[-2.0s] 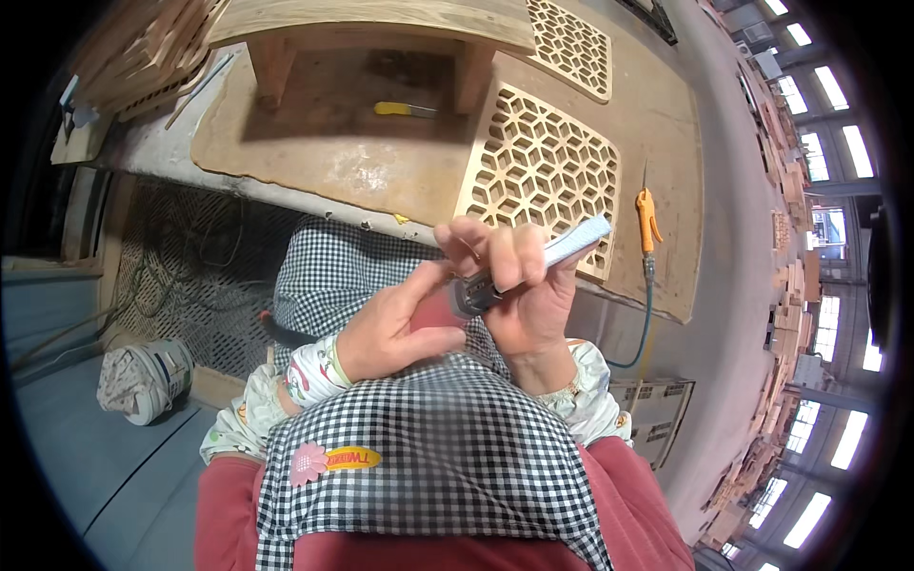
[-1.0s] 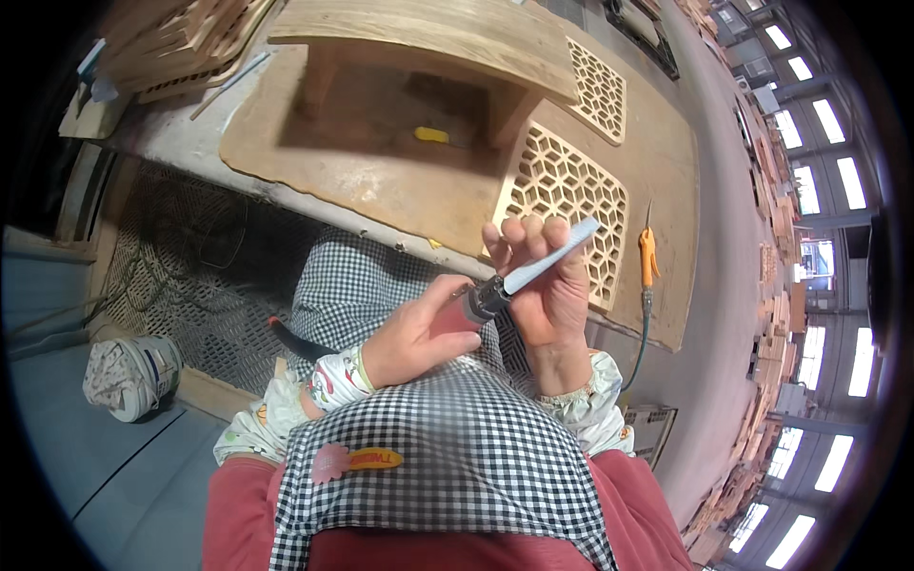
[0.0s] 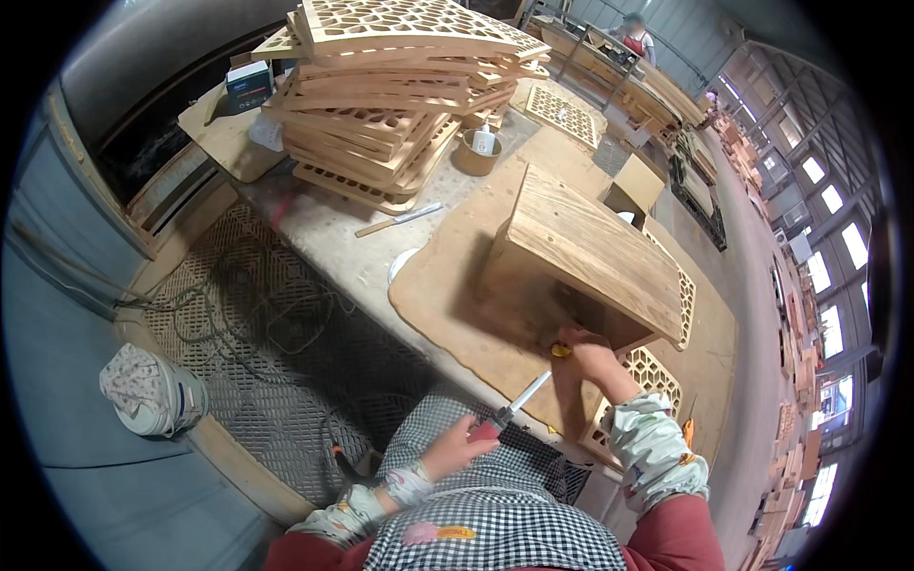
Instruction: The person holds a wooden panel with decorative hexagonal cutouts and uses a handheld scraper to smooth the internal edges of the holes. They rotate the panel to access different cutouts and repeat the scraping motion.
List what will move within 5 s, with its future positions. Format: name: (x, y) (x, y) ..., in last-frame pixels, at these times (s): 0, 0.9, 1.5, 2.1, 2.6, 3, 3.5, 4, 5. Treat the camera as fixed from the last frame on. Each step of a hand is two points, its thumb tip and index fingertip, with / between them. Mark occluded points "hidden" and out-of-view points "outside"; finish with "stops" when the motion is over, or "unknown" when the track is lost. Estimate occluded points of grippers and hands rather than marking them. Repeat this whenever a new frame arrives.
red-handled scraper tool with pale blue blade: (504, 417) (489, 419) (475, 410) (486, 417) (470, 410) (482, 412) (492, 418) (510, 431) (581, 404)
wooden panel with hexagonal cutouts: (650, 383) (650, 383) (650, 383) (650, 383) (650, 383) (622, 416) (666, 396) (631, 369) (625, 369)
yellow utility knife: (561, 350) (502, 131) (487, 150) (487, 150) hidden hidden hidden hidden hidden
left hand: (496, 442)/(482, 428) (480, 446)/(464, 429) (469, 437)/(462, 426) (485, 439)/(477, 427) (469, 436)/(454, 421) (478, 431)/(460, 421) (488, 442)/(462, 419) (501, 455)/(482, 418) (564, 434)/(549, 413)
right hand: (566, 352)/(564, 340) (520, 108)/(535, 93) (839, 272)/(802, 263) unknown

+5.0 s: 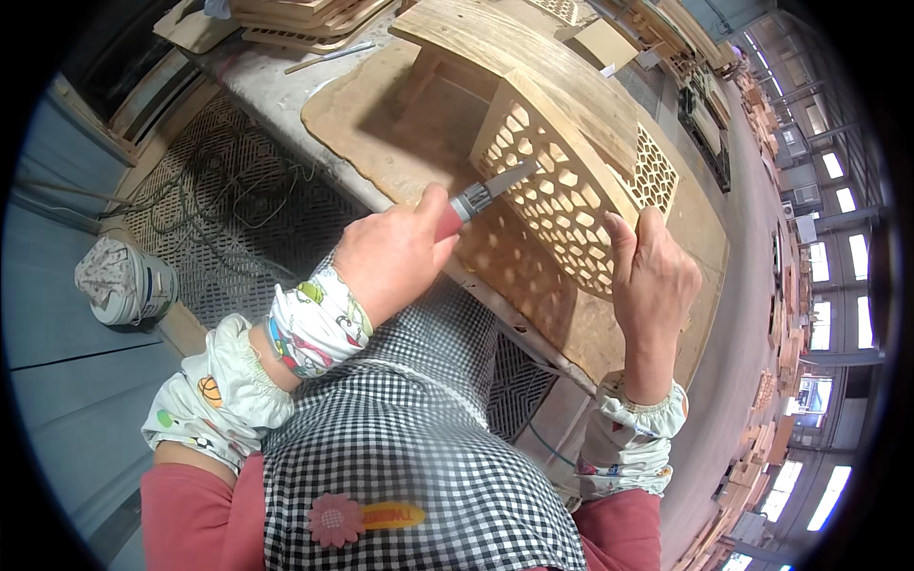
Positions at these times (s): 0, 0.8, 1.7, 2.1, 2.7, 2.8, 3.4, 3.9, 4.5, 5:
red-handled scraper tool with pale blue blade: (473, 200) (497, 217) (474, 214) (473, 222) (494, 224) (492, 227) (498, 234) (488, 215) (466, 207) (481, 176)
wooden panel with hexagonal cutouts: (556, 193) (554, 202) (561, 214) stops
left hand: (450, 240)/(428, 206) (480, 254)/(462, 231) (445, 261)/(424, 217) (444, 269)/(424, 224) (473, 247)/(482, 270) (465, 248)/(483, 282) (480, 262)/(483, 280) (458, 262)/(440, 220) (429, 259)/(409, 213) (444, 222)/(427, 182)
right hand: (610, 213)/(641, 248) (619, 229)/(650, 260) (606, 258)/(606, 237) (614, 254)/(613, 236) (615, 258)/(616, 244) (617, 259)/(619, 244) (613, 257)/(613, 244) (610, 255)/(610, 242) (606, 240)/(615, 240) (609, 249)/(610, 241)

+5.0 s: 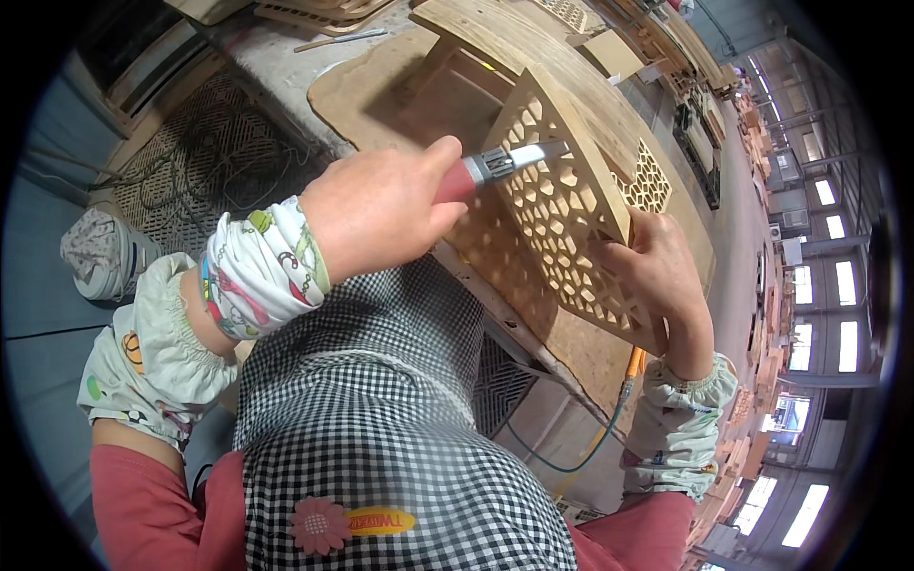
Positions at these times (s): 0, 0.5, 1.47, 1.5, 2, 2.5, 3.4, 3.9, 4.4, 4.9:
red-handled scraper tool with pale blue blade: (490, 164) (513, 169) (503, 194) (503, 200) (516, 220) (445, 254) (467, 225) (474, 206) (487, 210) (508, 208)
wooden panel with hexagonal cutouts: (564, 211) (572, 214) (569, 218) (569, 219) (560, 221) (572, 214) (565, 210) (556, 192) (570, 199) (575, 205)
left hand: (449, 206)/(435, 166) (469, 210)/(454, 168) (475, 233)/(460, 203) (477, 238)/(462, 211) (486, 267)/(471, 226) (417, 294)/(403, 254) (446, 255)/(432, 237) (446, 244)/(429, 211) (457, 245)/(443, 210) (481, 241)/(468, 211)
right hand: (606, 246)/(606, 239) (612, 244)/(613, 237) (616, 258)/(618, 249) (616, 259)/(618, 250) (609, 268)/(609, 249) (624, 255)/(626, 239) (627, 225)/(635, 248) (615, 204)/(635, 244) (621, 205)/(644, 243) (624, 203)/(642, 240)

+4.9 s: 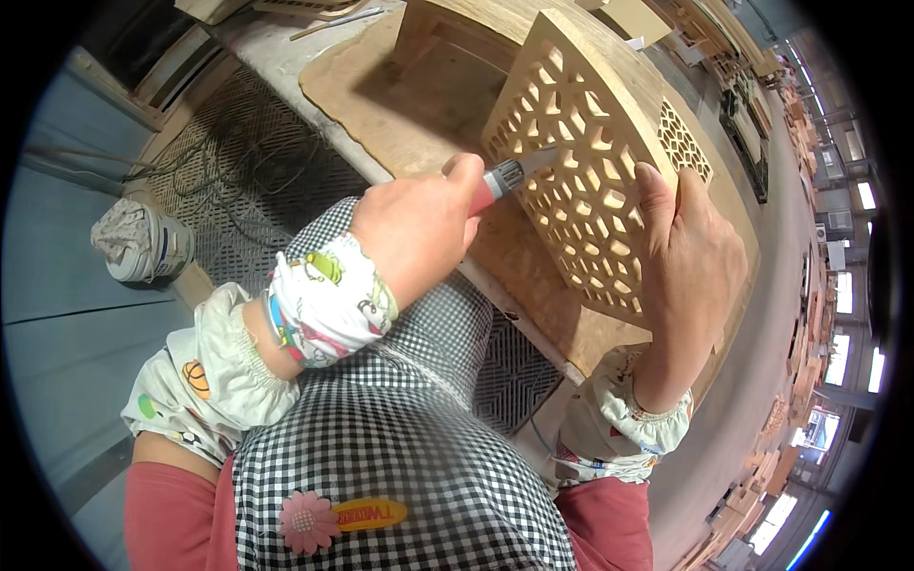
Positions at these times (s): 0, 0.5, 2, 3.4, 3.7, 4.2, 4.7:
red-handled scraper tool with pale blue blade: (504, 177) (499, 176) (469, 214) (445, 229) (437, 243) (437, 246) (398, 291)
wooden panel with hexagonal cutouts: (584, 171) (583, 179) (552, 183) (519, 166) (524, 164) (520, 158) (531, 166)
left hand: (472, 218)/(453, 181) (468, 214)/(450, 182) (447, 239)/(448, 261) (403, 292)/(389, 252) (395, 307)/(382, 266) (394, 307)/(388, 270) (352, 346)/(350, 309)
right hand: (647, 167)/(675, 219) (651, 171)/(678, 218) (646, 197)/(664, 232) (580, 216)/(633, 246) (590, 206)/(640, 245) (584, 209)/(639, 243) (609, 202)/(649, 241)

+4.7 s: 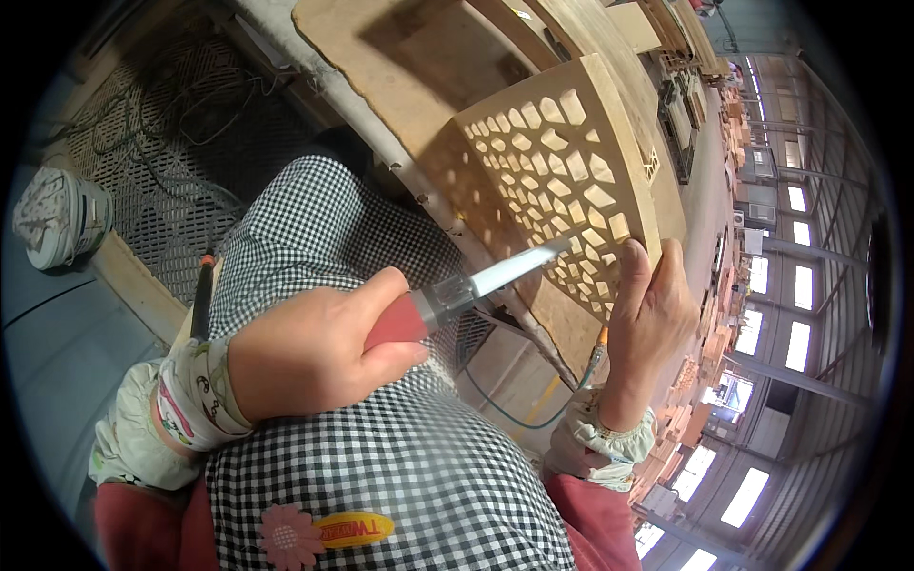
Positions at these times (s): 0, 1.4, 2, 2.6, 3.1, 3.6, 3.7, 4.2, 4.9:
red-handled scraper tool with pale blue blade: (447, 298) (480, 242) (475, 240) (476, 239) (487, 255) (511, 244) (510, 246) (514, 234) (506, 240)
left hand: (407, 357)/(391, 317) (457, 287)/(430, 263) (446, 287)/(419, 260) (441, 306)/(425, 261) (448, 326)/(432, 280) (470, 317)/(435, 272) (469, 314)/(436, 270) (482, 301)/(453, 258) (473, 286)/(455, 301)

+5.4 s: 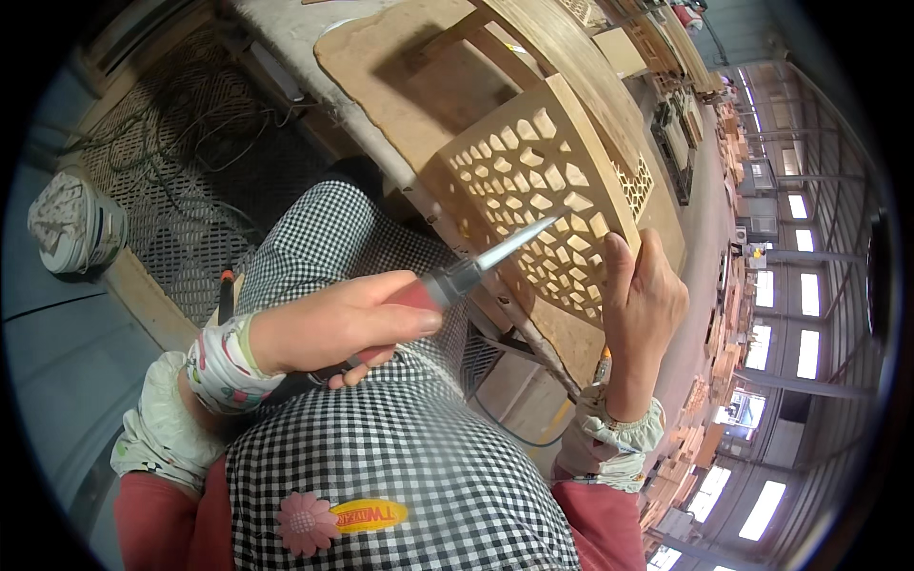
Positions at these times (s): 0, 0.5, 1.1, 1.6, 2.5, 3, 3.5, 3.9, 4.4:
red-handled scraper tool with pale blue blade: (453, 280) (471, 262) (431, 227) (490, 215) (453, 213) (471, 215) (427, 249) (458, 219) (440, 216)
wooden panel with hexagonal cutouts: (544, 197) (544, 191) (552, 197) (554, 198) (556, 213) (555, 214) (561, 212) (560, 213) (570, 217)
left hand: (430, 319)/(415, 325) (451, 311)/(437, 267) (389, 285)/(370, 235) (440, 270)/(427, 224) (411, 261)/(393, 222) (422, 255)/(414, 210) (387, 286)/(373, 251) (420, 262)/(403, 228) (417, 256)/(398, 222)
right hand: (609, 236)/(631, 261) (608, 229)/(634, 261) (611, 218)/(636, 256) (612, 218)/(636, 257) (588, 242)/(589, 237) (587, 250)/(585, 241) (604, 242)/(592, 225) (599, 254)/(581, 231) (581, 256)/(566, 229)

